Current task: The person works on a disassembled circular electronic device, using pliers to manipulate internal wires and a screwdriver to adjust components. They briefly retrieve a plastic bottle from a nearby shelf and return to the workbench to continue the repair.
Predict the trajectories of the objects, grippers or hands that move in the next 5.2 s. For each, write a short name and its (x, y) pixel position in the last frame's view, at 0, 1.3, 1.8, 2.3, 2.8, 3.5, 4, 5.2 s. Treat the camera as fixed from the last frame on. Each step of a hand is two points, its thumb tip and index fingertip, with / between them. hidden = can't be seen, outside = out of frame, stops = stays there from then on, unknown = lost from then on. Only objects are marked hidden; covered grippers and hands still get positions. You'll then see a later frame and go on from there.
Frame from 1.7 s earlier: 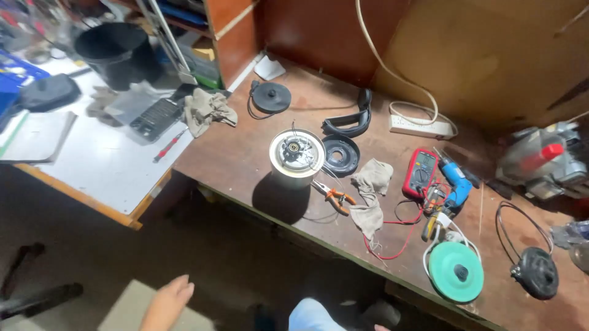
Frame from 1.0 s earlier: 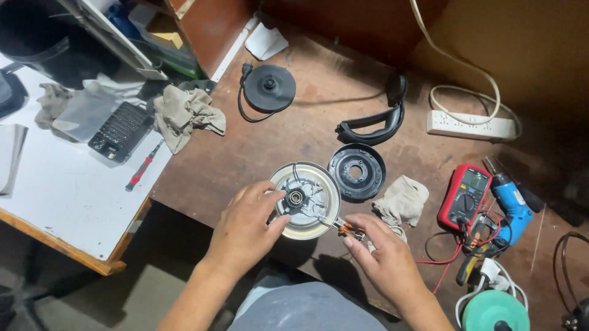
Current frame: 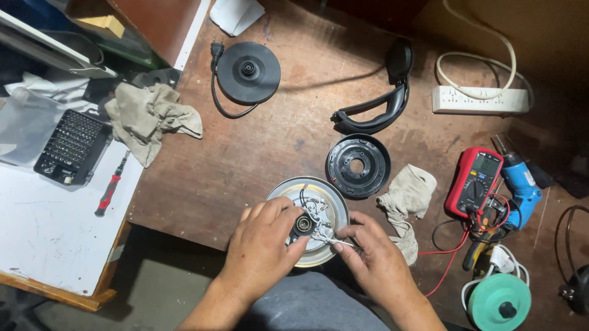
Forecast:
steel electric kettle body with exposed wiring: (307, 221) (304, 224) (311, 221) (307, 227) (294, 223) (299, 228) (307, 228) (305, 224)
orange-handled pliers: hidden hidden hidden (345, 226) (387, 209) (366, 232) (361, 214) (356, 201)
left hand: (305, 240)/(302, 213) (307, 244)/(293, 212) (322, 210)/(316, 215) (338, 212)/(326, 211) (326, 205)/(333, 208) (332, 196)/(327, 200) (329, 194)/(332, 199) (325, 197)/(328, 198)
right hand: (339, 248)/(339, 235) (316, 200)/(321, 201) (338, 207)/(333, 206) (347, 240)/(358, 221) (382, 218)/(386, 200) (361, 244)/(362, 230) (356, 226)/(360, 214) (360, 210)/(361, 198)

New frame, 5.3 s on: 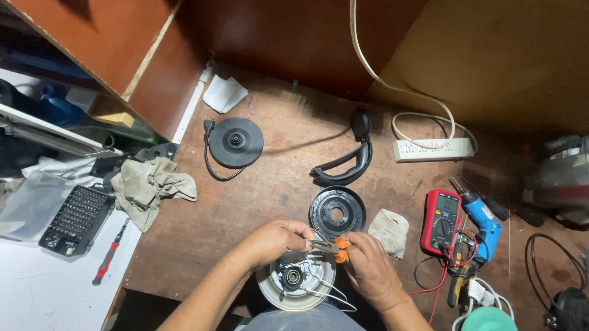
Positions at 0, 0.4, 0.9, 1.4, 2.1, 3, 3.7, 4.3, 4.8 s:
orange-handled pliers: (339, 248) (338, 250) (348, 268) (340, 273) (338, 274) (366, 262) (368, 266) (371, 272) (371, 272)
left hand: (307, 248)/(310, 249) (308, 248)/(309, 250) (307, 241)/(305, 249) (302, 242)/(300, 249) (302, 239)/(300, 248) (306, 240)/(306, 246) (305, 244)/(305, 242) (299, 288)/(270, 246) (294, 283)/(285, 256)
right hand: (342, 256)/(341, 246) (341, 257)/(340, 246) (344, 284)/(342, 270) (336, 290)/(340, 287) (335, 288)/(338, 284) (362, 279)/(364, 270) (313, 244)/(301, 231) (303, 250)/(295, 247) (298, 249)/(297, 252)

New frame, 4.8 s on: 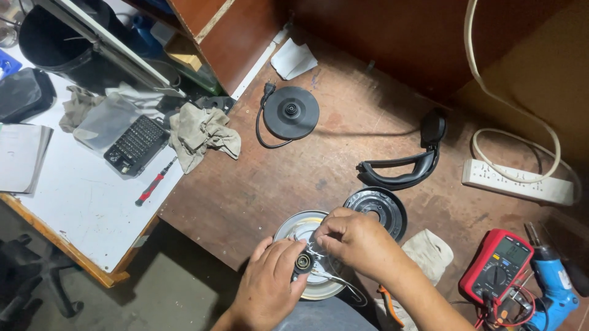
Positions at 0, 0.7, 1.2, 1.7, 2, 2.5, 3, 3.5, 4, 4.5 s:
left hand: (305, 273)/(303, 244) (307, 274)/(305, 249) (308, 274)/(306, 251) (313, 272)/(307, 254) (310, 274)/(303, 250) (312, 274)/(307, 249) (316, 270)/(311, 247) (318, 271)/(308, 248) (320, 270)/(308, 251) (312, 274)/(309, 253)
right hand: (319, 241)/(317, 244) (316, 238)/(322, 248) (316, 239)/(322, 249) (320, 243)/(320, 250) (345, 234)/(343, 238) (337, 266)/(335, 252) (337, 265)/(335, 253) (335, 265)/(333, 254) stops

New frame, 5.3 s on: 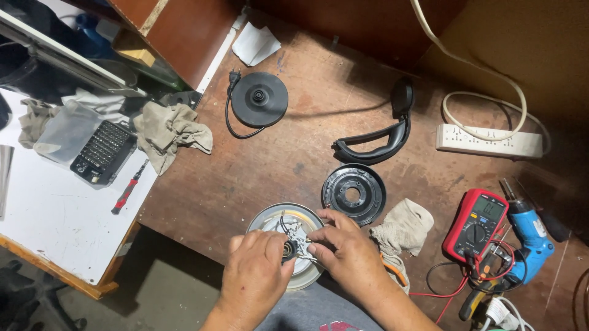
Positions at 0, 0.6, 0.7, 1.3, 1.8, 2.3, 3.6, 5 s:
left hand: (293, 262)/(284, 243) (294, 261)/(282, 239) (293, 260)/(281, 238) (294, 260)/(282, 239) (294, 259)/(282, 235) (294, 257)/(283, 235) (292, 271)/(273, 231) (291, 271)/(283, 240)

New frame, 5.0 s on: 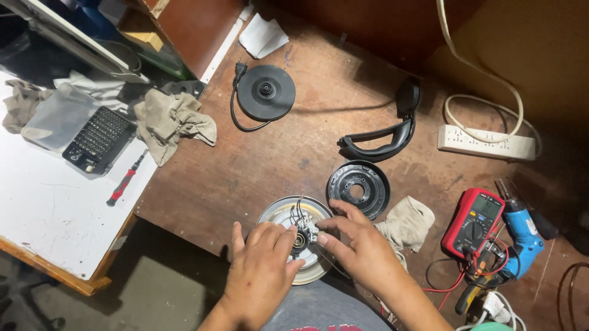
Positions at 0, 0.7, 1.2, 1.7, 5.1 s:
steel electric kettle body with exposed wiring: (299, 238) (302, 231) (294, 226) (303, 220) hidden
left hand: (301, 263)/(294, 231) (294, 239)/(285, 200) (293, 239)/(271, 191) (308, 235)/(273, 207) unknown
right hand: (319, 238)/(318, 227) (307, 237)/(323, 229) (298, 235)/(312, 189) (309, 242)/(311, 230) outside

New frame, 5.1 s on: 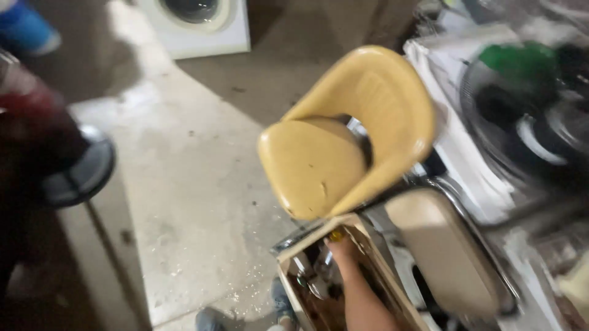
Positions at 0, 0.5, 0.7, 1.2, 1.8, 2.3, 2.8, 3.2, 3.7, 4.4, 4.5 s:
yellow bottle cap: (336, 235) outside outside outside hidden hidden hidden hidden outside outside outside

